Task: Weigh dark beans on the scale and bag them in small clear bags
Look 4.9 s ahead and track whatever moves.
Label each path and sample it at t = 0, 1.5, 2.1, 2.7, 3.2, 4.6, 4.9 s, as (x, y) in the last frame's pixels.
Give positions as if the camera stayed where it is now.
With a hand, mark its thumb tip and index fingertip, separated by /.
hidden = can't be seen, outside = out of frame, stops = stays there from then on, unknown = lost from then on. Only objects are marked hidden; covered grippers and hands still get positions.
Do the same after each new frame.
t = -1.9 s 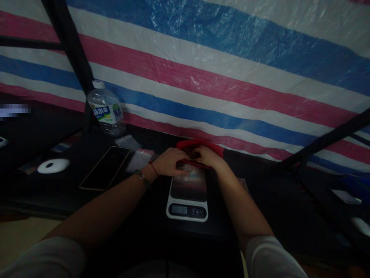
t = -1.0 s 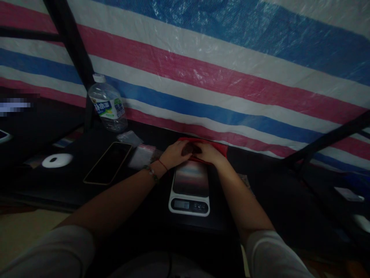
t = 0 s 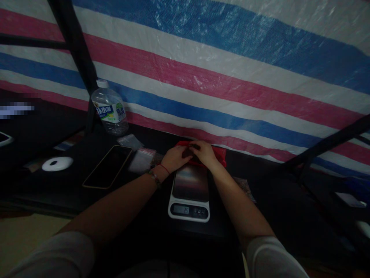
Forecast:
right hand: (192, 148)/(188, 144) (196, 156)/(192, 155) (190, 152)/(185, 148) (196, 147)/(188, 145) (200, 159)/(197, 157) (194, 151)/(189, 148) (199, 151)/(195, 149)

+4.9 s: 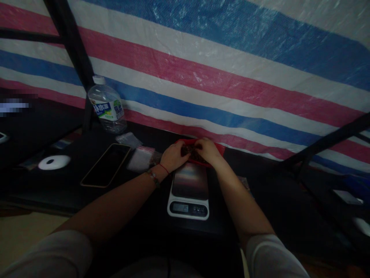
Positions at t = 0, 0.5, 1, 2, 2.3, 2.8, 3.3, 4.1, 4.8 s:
small clear plastic cup: (189, 150) (189, 151) (189, 151) (196, 176) stops
left hand: (188, 154)/(187, 146) (189, 154)/(187, 149) (189, 154)/(188, 148) (185, 151)/(186, 151) (185, 148)/(186, 146) stops
right hand: (198, 149)/(195, 147) (192, 146)/(195, 150) (194, 147)/(190, 147) (202, 140)/(205, 137) (188, 147)/(190, 142) (185, 145)/(185, 141) (185, 147)/(186, 142) (188, 148)/(186, 141) (192, 146)/(191, 140)

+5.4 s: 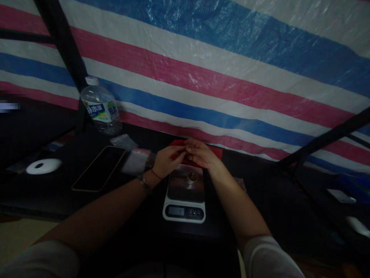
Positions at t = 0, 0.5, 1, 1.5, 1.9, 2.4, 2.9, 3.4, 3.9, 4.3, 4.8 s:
small clear plastic cup: (192, 178) (192, 178) (192, 178) (192, 178) (192, 178) (192, 174) (188, 160) (190, 177) (190, 180) (190, 180) (191, 176)
small clear zip bag: hidden hidden hidden hidden (154, 160) (154, 160) (154, 160) (160, 162) (164, 164) (164, 162) (173, 152)
left hand: (184, 153)/(185, 148) (182, 152)/(184, 150) (183, 155)/(184, 157) (180, 150)/(181, 152) (180, 148)/(181, 151) (193, 184)/(196, 174) (189, 165)/(188, 155) (188, 184)/(193, 168) (160, 177)/(170, 158) (164, 172)/(172, 163) (176, 160)/(179, 148)
right hand: (188, 151)/(186, 143) (183, 151)/(184, 145) (186, 155)/(182, 152) (180, 150)/(184, 147) (188, 144)/(186, 143) (193, 158)/(190, 156) (196, 155)/(191, 154) (195, 153)/(191, 150) (198, 152)/(191, 150) (196, 155)/(189, 153) (199, 189)/(184, 174)

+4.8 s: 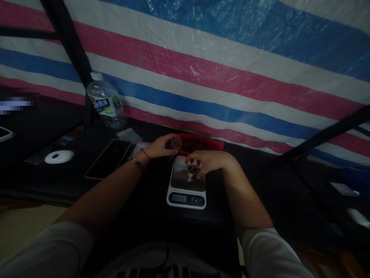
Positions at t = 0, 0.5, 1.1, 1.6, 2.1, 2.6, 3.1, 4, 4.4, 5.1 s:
small clear plastic cup: (193, 168) (192, 167) (196, 145) (191, 141) (191, 140) (185, 162) stops
small clear zip bag: (175, 144) (174, 137) (178, 143) (182, 146) (181, 144) (168, 143) (173, 155) (188, 143) (187, 144) (184, 145)
left hand: (178, 152)/(181, 141) (177, 142)/(178, 133) (183, 149)/(183, 138) (187, 154)/(188, 141) (186, 150)/(186, 138) (168, 134)/(177, 131) (174, 146)/(184, 151) (182, 140)/(182, 134) (180, 139)/(179, 138) (180, 140)/(180, 140)
right hand: (200, 179)/(186, 165) (198, 178)/(188, 167) (196, 152)/(189, 145) (191, 147)/(190, 136) (193, 146)/(187, 133) (188, 172)/(181, 163) (181, 152)/(179, 150) (192, 135)/(191, 136) (192, 137)/(190, 137) (187, 140)/(186, 141)

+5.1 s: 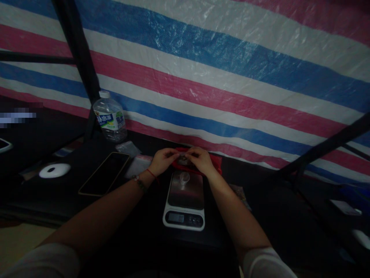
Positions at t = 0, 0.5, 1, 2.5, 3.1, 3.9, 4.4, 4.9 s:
small clear zip bag: (183, 159) (182, 162) (188, 158) (226, 194) (226, 191) (233, 180) (222, 182) (227, 181)
small clear zip bag: hidden hidden hidden (139, 170) (139, 170) (139, 170) (139, 170) (144, 163)
left hand: (179, 155)/(180, 154) (180, 157)/(181, 157) (181, 153)/(182, 153) (129, 201)/(134, 194) (130, 203)/(136, 198) (139, 207)/(145, 205) (135, 196)/(139, 191) (149, 172)/(143, 169)
right hand: (186, 155)/(185, 156) (182, 157)/(181, 158) (193, 153)/(191, 155) (247, 200)/(239, 190) (235, 204)/(228, 189) (238, 171)/(234, 166) (221, 185)/(222, 175) (232, 189)/(227, 173)

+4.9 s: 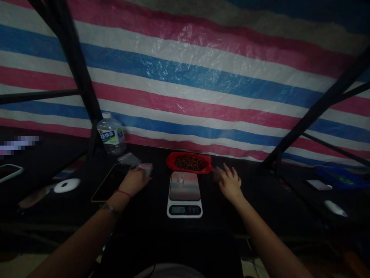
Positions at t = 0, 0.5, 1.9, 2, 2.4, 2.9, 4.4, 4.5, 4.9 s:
small clear plastic cup: (181, 180) (181, 180) (181, 180) (181, 180) (181, 180) (181, 180) (181, 180) (180, 179) (181, 161)
small clear zip bag: (145, 170) (161, 162) (182, 169) (183, 169) (183, 165) (180, 165) hidden (156, 173) hidden
left hand: (150, 177)/(144, 176) (154, 166)/(159, 163) (185, 179)/(184, 175) (185, 177)/(185, 175) (179, 170)/(178, 175) (182, 174)/(182, 171) (179, 188)/(182, 169) (183, 186)/(186, 174) (183, 161)/(183, 158)
right hand: (222, 181)/(217, 168) (188, 159)/(183, 158) (180, 173)/(183, 177) (180, 173)/(183, 177) (181, 172)/(184, 178) (190, 169)/(183, 170) (188, 166)/(184, 161) (185, 166)/(181, 160) (178, 165)/(175, 164)

